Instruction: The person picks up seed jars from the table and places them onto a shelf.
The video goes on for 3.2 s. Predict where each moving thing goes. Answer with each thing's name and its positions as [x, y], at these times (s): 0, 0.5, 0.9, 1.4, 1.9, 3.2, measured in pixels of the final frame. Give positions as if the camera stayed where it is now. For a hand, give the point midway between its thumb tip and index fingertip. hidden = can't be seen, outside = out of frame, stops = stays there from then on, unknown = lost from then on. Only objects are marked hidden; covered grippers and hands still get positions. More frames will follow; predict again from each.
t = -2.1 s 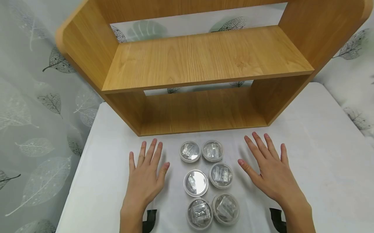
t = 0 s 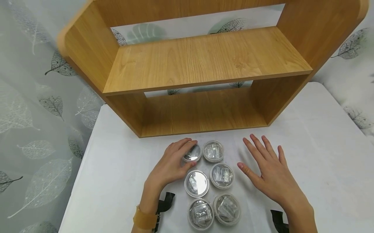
clear seed jar with yellow label: [192, 153] [190, 151] [181, 142] [171, 125] [155, 103] [127, 42]
left hand: [198, 154] [196, 152] [189, 146] [179, 129] [160, 104] [132, 32]

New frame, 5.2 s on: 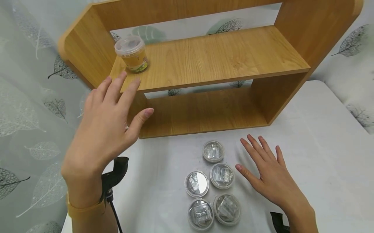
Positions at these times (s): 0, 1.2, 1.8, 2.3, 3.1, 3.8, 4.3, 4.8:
clear seed jar with red label: [213, 152] [213, 152] [213, 152] [213, 152] [211, 152] [210, 145] [207, 126] hidden
left hand: [146, 97] [162, 159] [167, 163] [165, 165] [164, 165] unknown

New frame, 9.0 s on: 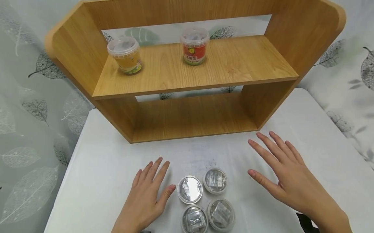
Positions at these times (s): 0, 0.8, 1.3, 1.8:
left hand: [173, 174] [173, 174] [185, 184] [195, 190]
right hand: [251, 159] [251, 170] [253, 173] [255, 175]

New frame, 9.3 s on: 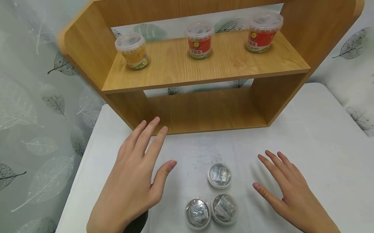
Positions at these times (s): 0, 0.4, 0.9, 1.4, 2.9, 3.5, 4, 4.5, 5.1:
clear seed jar with silver packets: [219, 175] [219, 175] [219, 175] [219, 175] [219, 175] [219, 177] [219, 176] [208, 158] [189, 128]
left hand: [173, 145] [167, 156] [153, 163] [152, 166] [152, 171] stops
right hand: [258, 172] [257, 171] [257, 170] [253, 170] [212, 175] [214, 177] [213, 174] [203, 159] [182, 129]

